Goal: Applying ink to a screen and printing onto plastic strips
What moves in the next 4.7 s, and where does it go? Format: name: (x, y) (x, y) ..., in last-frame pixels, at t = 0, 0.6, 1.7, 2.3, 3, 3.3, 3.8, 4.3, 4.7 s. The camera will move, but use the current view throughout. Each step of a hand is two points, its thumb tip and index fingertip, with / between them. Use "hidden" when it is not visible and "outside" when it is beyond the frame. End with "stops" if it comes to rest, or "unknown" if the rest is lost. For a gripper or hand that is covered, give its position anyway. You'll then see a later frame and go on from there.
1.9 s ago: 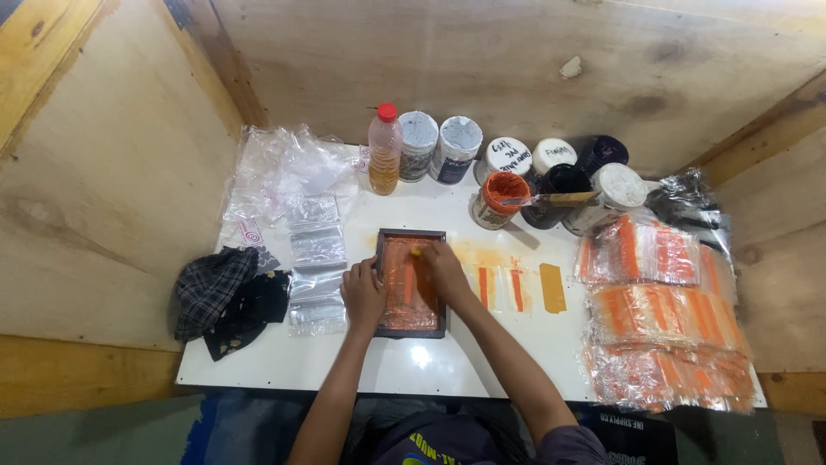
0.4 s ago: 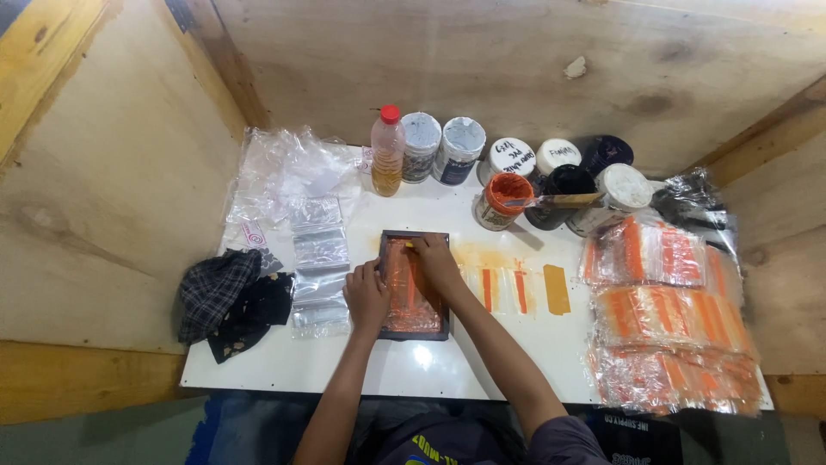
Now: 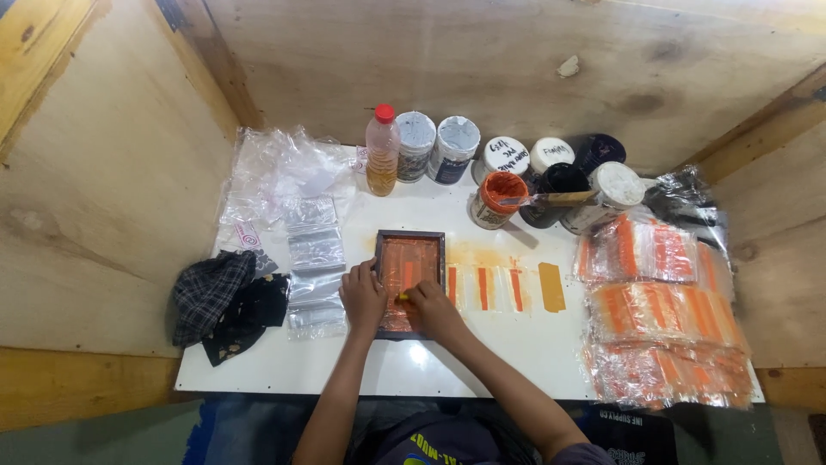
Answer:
small yellow squeegee: (404, 297) (397, 239) (412, 243) (403, 300) (414, 246) (417, 282) (417, 270) (401, 245) (400, 304)
right hand: (407, 311)/(404, 297) (404, 245)/(403, 243) (412, 249)/(411, 242) (405, 311)/(403, 300) (418, 251)/(415, 246) (422, 288)/(419, 283) (423, 281)/(422, 272) (409, 252)/(403, 247) (404, 315)/(401, 306)

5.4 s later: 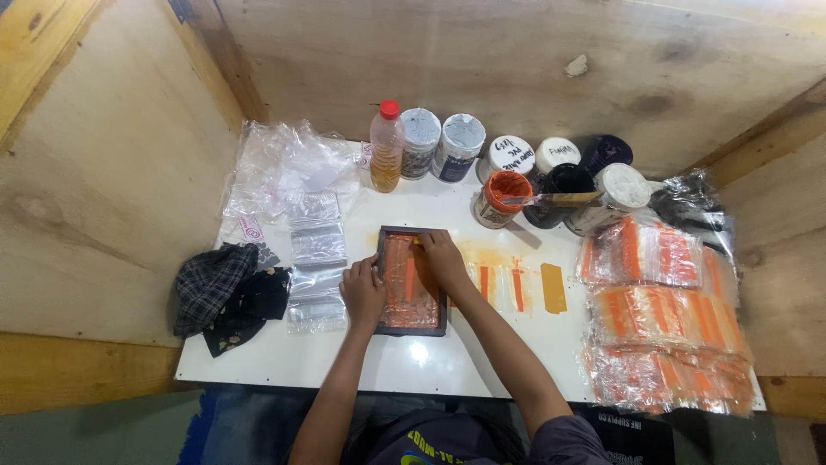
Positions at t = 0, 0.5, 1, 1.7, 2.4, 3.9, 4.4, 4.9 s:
small yellow squeegee: (418, 240) (418, 305) (413, 237) (407, 303) (395, 236) (415, 264) (411, 288) (402, 242)
right hand: (417, 247)/(418, 240) (419, 314)/(421, 310) (420, 247)/(416, 238) (413, 315)/(409, 302) (406, 243)/(398, 234) (417, 271)/(414, 262) (412, 307)/(411, 292) (411, 246)/(403, 242)

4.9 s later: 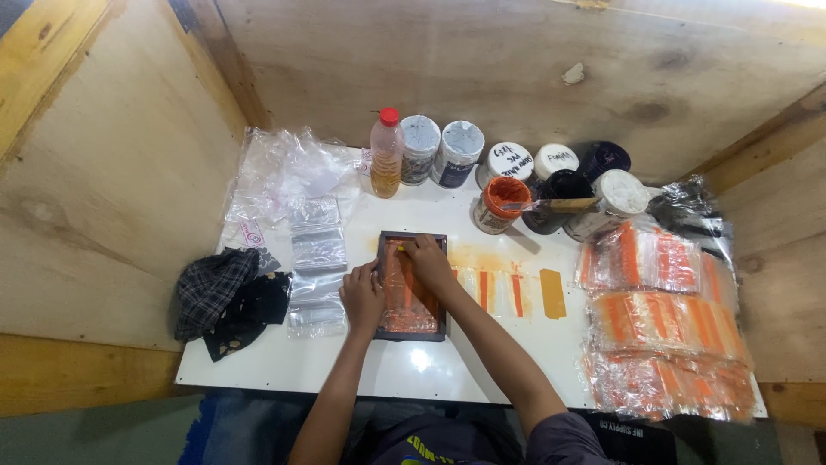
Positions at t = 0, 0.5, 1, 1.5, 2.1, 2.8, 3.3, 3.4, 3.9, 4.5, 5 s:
small yellow squeegee: (401, 248) (399, 310) (392, 238) (388, 281) (405, 246) (397, 306) (414, 242) (408, 241) (410, 289) (400, 244) (393, 276)
right hand: (410, 252)/(403, 247) (409, 322)/(401, 310) (401, 244)/(394, 238) (399, 297)/(390, 287) (410, 254)/(408, 248) (405, 317)/(400, 306) (418, 249)/(415, 242) (413, 247)/(411, 241) (412, 309)/(407, 293) (407, 251)/(401, 248) (396, 290)/(394, 279)

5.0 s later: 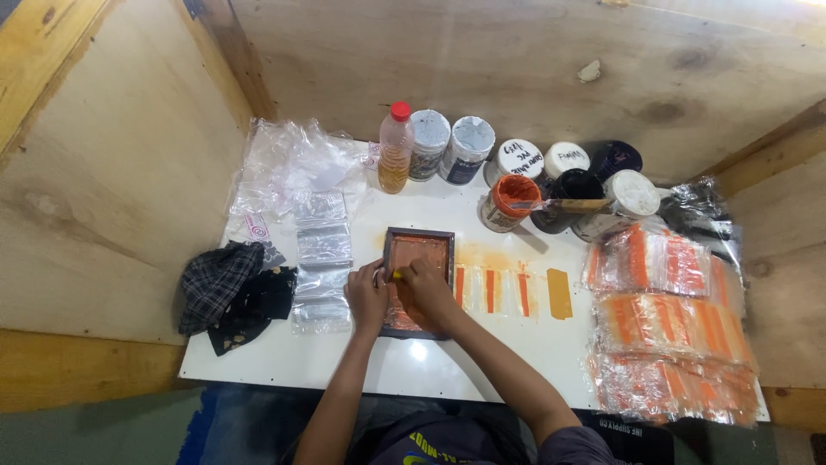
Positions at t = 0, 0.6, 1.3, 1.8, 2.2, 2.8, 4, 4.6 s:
small yellow squeegee: (398, 274) (420, 250) (421, 306) (415, 242) (411, 278) (410, 258) (405, 243) (393, 279)
right hand: (401, 288)/(398, 276) (426, 260)/(423, 251) (425, 314)/(426, 311) (417, 248)/(417, 242) (410, 292)/(408, 282) (417, 265)/(412, 257) (410, 251)/(411, 248) (397, 292)/(395, 282)

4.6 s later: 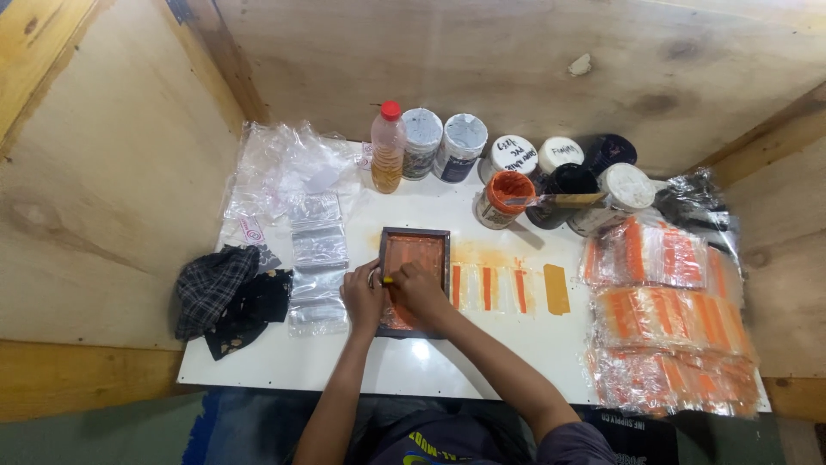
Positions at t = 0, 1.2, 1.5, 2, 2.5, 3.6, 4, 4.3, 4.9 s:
small yellow squeegee: (388, 279) (400, 305) (413, 278) (410, 249) (413, 308) (395, 307) (402, 255) (393, 241) (395, 295)
right hand: (393, 292)/(391, 282) (404, 312)/(402, 305) (418, 291)/(413, 287) (413, 254)/(413, 249) (411, 316)/(414, 312) (396, 315)/(397, 307) (406, 268)/(405, 261) (400, 245)/(396, 242) (402, 315)/(399, 302)

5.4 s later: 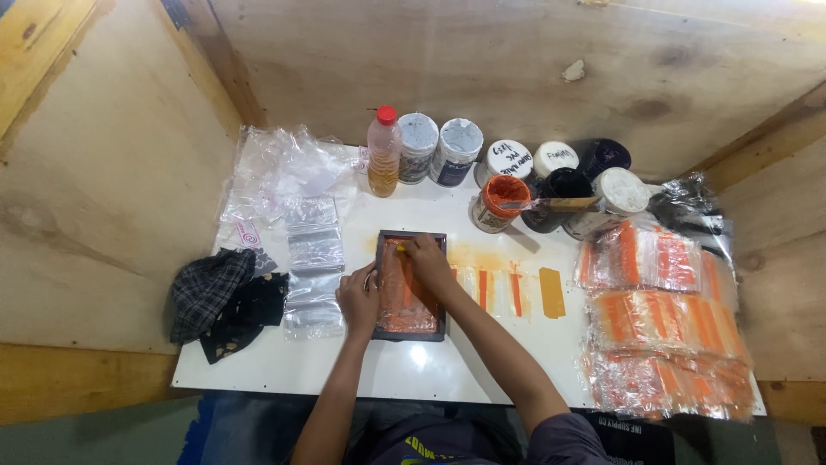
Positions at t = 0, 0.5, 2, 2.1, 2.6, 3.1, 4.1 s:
small yellow squeegee: (401, 248) (397, 317) (399, 243) (396, 240) (392, 303) (410, 258) (407, 236)
right hand: (406, 253)/(403, 246) (401, 323)/(398, 314) (404, 250)/(405, 247) (404, 244)/(401, 242) (398, 305)/(394, 304) (412, 266)/(409, 255) (451, 246)/(444, 232)

